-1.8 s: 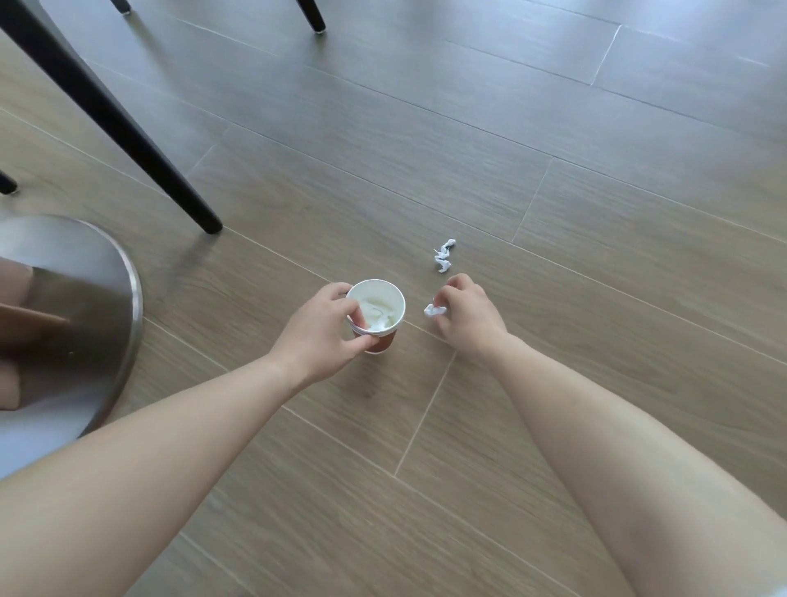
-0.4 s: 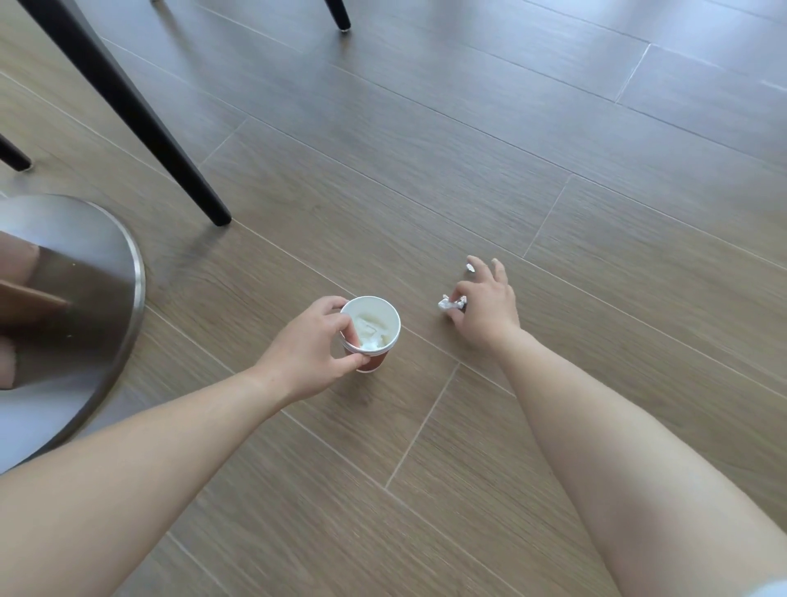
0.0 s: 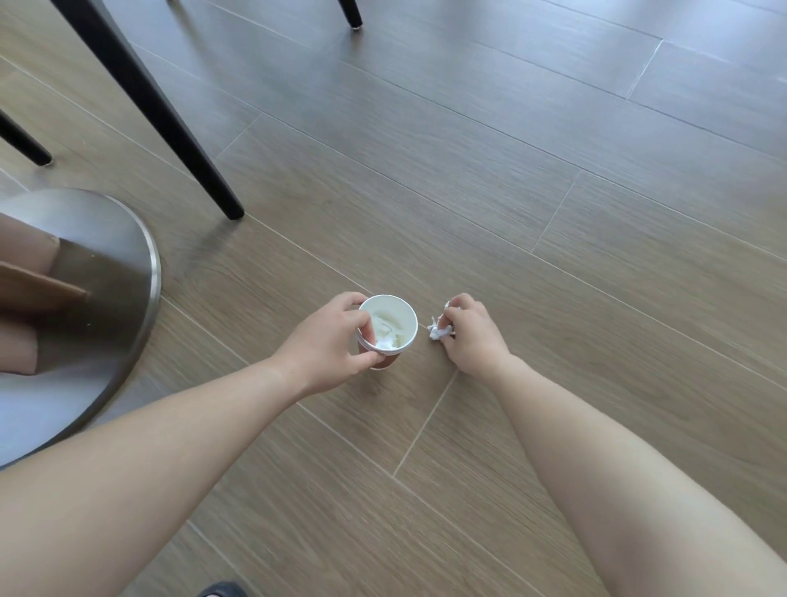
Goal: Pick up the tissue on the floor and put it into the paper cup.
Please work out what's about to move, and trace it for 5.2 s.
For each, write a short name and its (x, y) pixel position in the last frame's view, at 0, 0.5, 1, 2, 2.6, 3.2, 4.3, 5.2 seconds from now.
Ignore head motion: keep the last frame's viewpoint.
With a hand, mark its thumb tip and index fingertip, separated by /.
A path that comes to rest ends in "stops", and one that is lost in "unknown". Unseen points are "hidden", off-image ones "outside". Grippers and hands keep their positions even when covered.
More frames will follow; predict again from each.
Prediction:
stack of red paper cups: (387, 329) (394, 330) (381, 323) (381, 339) (376, 314) hidden hidden hidden
crumpled white tissue scrap: (435, 332) (438, 292) hidden hidden hidden hidden hidden hidden
crumpled white tissue scrap: (443, 329) (439, 341) (437, 340) (434, 338) (401, 302) hidden hidden hidden
left hand: (381, 356)/(368, 344) (392, 363)/(371, 347) (376, 354)/(361, 339) (379, 363)/(364, 350) (376, 335)/(363, 323) unknown
right hand: (443, 333)/(442, 332) (435, 294)/(441, 293) (400, 325)/(394, 296) (444, 339)/(432, 335) (401, 306)/(394, 291) unknown

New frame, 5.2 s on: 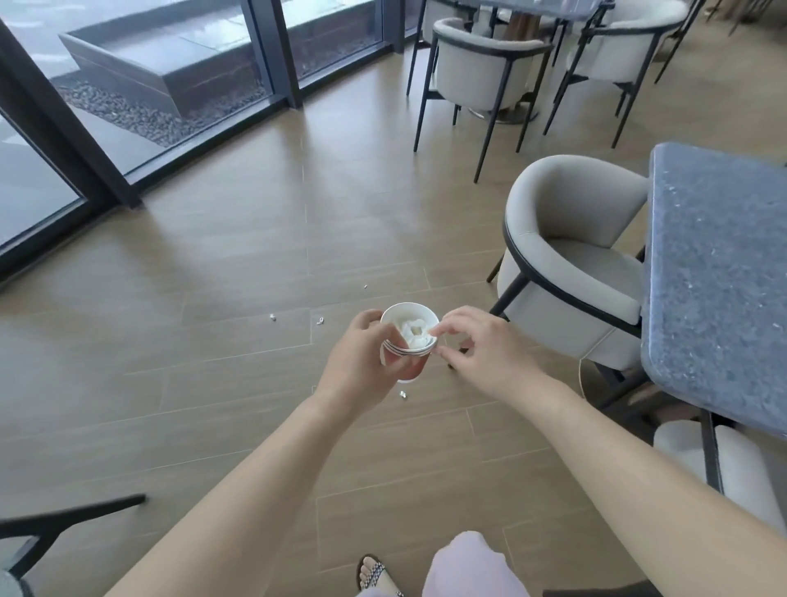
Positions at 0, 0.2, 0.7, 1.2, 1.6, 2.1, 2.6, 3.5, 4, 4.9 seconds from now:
stack of red paper cups: (408, 338) (412, 307) (403, 242) (377, 255) (380, 294) (390, 341) (388, 361) (382, 355) stops
crumpled white tissue scrap: (402, 395) (402, 395) (402, 395) (402, 395) (402, 395) (402, 395) (402, 395) (408, 393) (422, 353) (393, 340)
curled white tissue scrap: (426, 351) (426, 351) (426, 351) (426, 351) (426, 351) (426, 351) (426, 351) (426, 351) (426, 351) (398, 340)
left hand: (412, 355)/(402, 349) (415, 324)/(404, 317) (408, 255)/(395, 251) (379, 265)/(373, 264) (381, 304)/(374, 302) (390, 349)/(385, 347) (389, 364)/(384, 363) stops
right hand: (435, 347)/(430, 338) (435, 317)/(430, 309) (424, 249)/(417, 242) (395, 261)/(393, 250) (400, 304)/(400, 296) (407, 362)/(408, 356) (405, 384)/(407, 380) (410, 390)/(406, 390) (422, 354)/(421, 353) (388, 344)/(388, 340)

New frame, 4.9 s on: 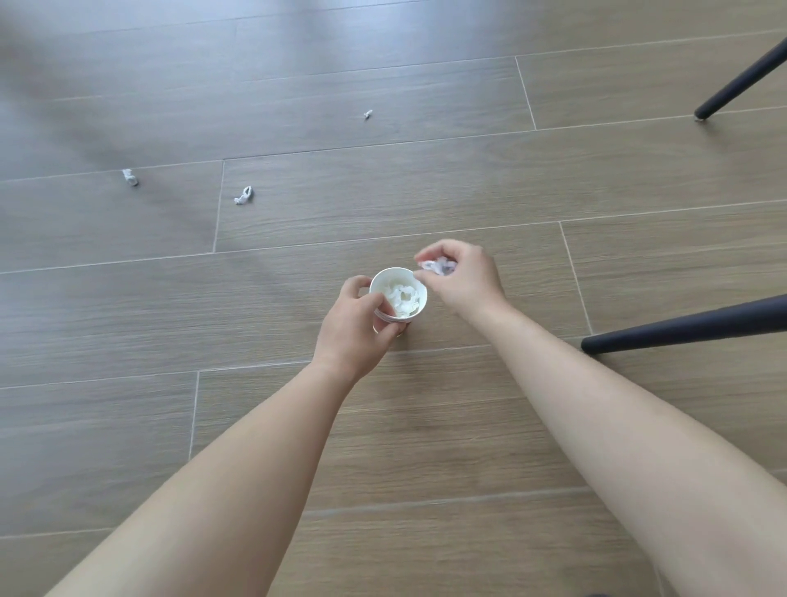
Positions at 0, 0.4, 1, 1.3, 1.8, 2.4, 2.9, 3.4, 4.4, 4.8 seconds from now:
stack of red paper cups: (398, 297) (371, 268) (195, 122) (157, 50) outside (310, 105) (319, 111) (267, 54) (134, 171) (125, 171)
tiny white tissue scrap: (368, 115) (368, 115) (368, 115) (368, 115) (368, 115) (368, 115) (369, 135) (276, 45) hidden hidden
twisted white tissue scrap: (243, 196) (243, 196) (243, 196) (243, 196) (243, 196) (243, 196) (243, 196) (243, 196) (245, 205) (130, 146)
left hand: (402, 324)/(387, 319) (379, 294)/(362, 289) (191, 159)/(191, 143) (157, 76)/(154, 69) outside (317, 121)/(305, 120) (325, 132)/(314, 128) (269, 74)/(259, 69) (141, 186)/(126, 190) (131, 183)/(118, 184)
right hand: (413, 275)/(414, 263) (397, 256)/(387, 242) (220, 114)/(199, 99) outside outside (364, 107)/(353, 103) (371, 126)/(364, 135) (277, 39)/(266, 37) (246, 197)/(241, 204) (126, 146)/(116, 141)

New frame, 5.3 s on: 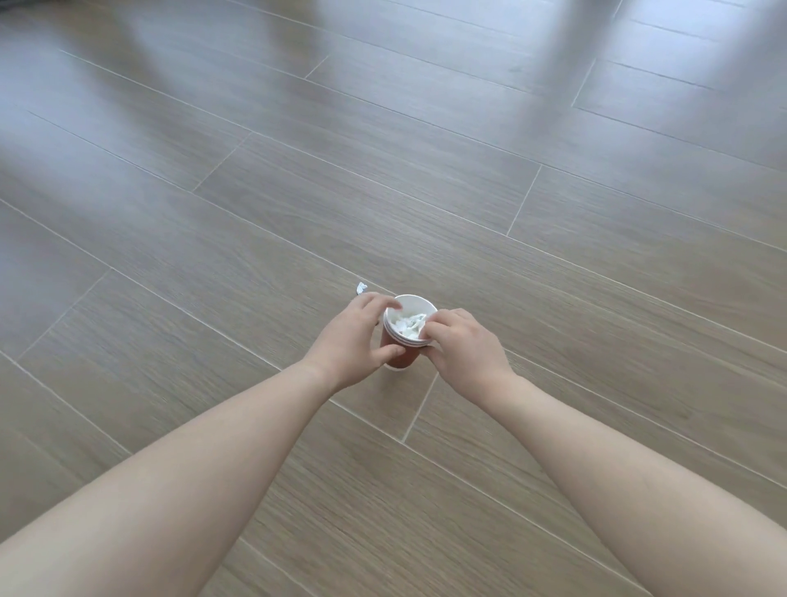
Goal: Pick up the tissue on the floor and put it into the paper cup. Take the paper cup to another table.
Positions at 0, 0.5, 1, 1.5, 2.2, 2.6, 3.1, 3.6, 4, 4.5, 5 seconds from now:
stack of red paper cups: (407, 329) (452, 317) (470, 326) (473, 335) (786, 28) hidden hidden hidden hidden hidden hidden
small white tissue wad: (362, 288) (362, 288) (393, 330) hidden hidden hidden hidden hidden hidden hidden hidden
left hand: (403, 349)/(401, 309) (367, 320)/(370, 286) (393, 330)/(396, 327) (470, 335)/(472, 310) (730, 127)/(731, 53) unknown
right hand: (422, 344)/(425, 339) (480, 341)/(466, 339) (490, 359)/(478, 340) (491, 349)/(485, 345) outside unknown

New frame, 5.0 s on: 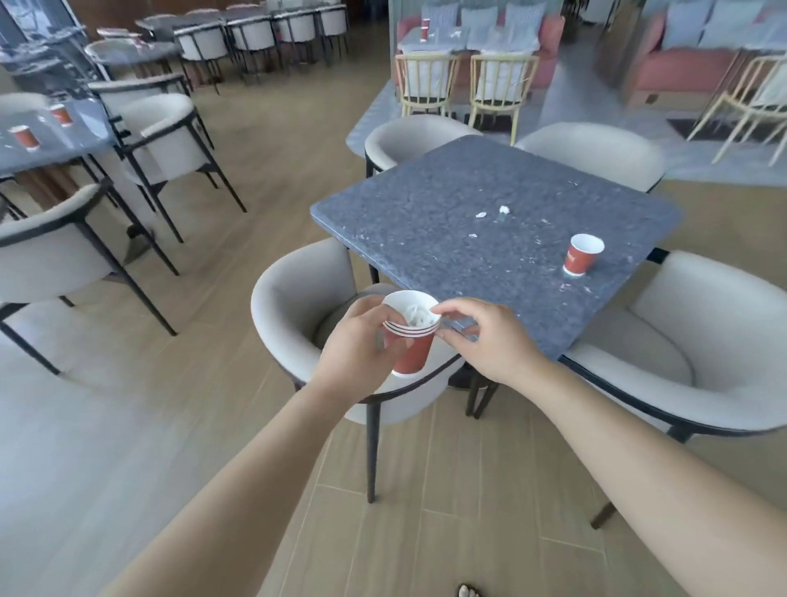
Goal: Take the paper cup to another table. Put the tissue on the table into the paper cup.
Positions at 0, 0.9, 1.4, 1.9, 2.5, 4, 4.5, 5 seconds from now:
stack of red paper cups: (411, 331) (504, 277) (510, 260) (504, 254) (478, 255) stops
single red paper cup: (583, 255) (583, 255) (583, 255) (571, 243) (511, 238) stops
flat white tissue scrap: (481, 214) (481, 214) (481, 214) (481, 214) (481, 214) (481, 214) (477, 230) (491, 224)
tiny white tissue scrap: (472, 235) (472, 235) (472, 235) (472, 235) (472, 235) (472, 235) (472, 235) (486, 226)
left hand: (403, 336)/(405, 325) (502, 279)/(508, 271) (512, 258)/(507, 255) (514, 249)/(504, 248) (496, 254)/(483, 233) (457, 238)/(441, 223) stops
right hand: (437, 333)/(430, 314) (528, 273)/(524, 261) (570, 250)/(567, 244) (574, 243)/(560, 238) (528, 238)/(515, 236) (482, 218)/(475, 212) (477, 231)/(470, 229) (486, 227)/(486, 225)

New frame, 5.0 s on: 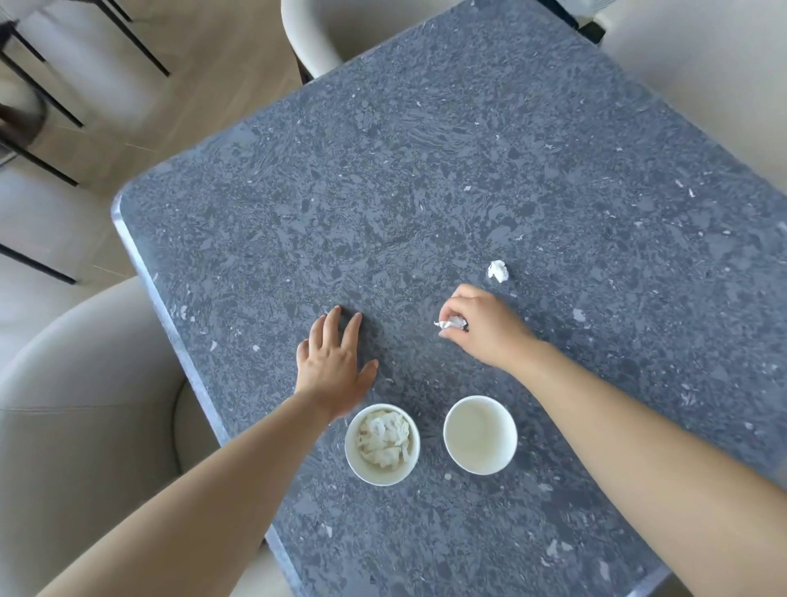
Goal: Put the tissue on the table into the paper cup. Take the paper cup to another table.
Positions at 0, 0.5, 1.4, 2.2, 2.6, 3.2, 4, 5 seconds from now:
stack of red paper cups: (381, 444) (381, 444) (392, 428) (388, 429) (381, 451) (210, 547) outside outside
single red paper cup: (480, 434) (480, 434) (480, 434) (469, 435) (447, 451) (277, 545) outside outside
flat white tissue scrap: (454, 322) (491, 296) (478, 430) hidden hidden hidden hidden hidden
crumpled white tissue ball: (497, 271) (498, 294) (487, 423) hidden hidden hidden hidden hidden
left hand: (374, 356)/(353, 308) (376, 356)/(354, 309) (413, 446)/(404, 387) (395, 489)/(393, 461) (373, 489)/(373, 459) outside outside outside
right hand: (440, 330)/(442, 324) (485, 301)/(486, 296) (470, 443)/(462, 422) (482, 471)/(464, 458) (462, 469)/(448, 461) (289, 564)/(270, 560) outside outside

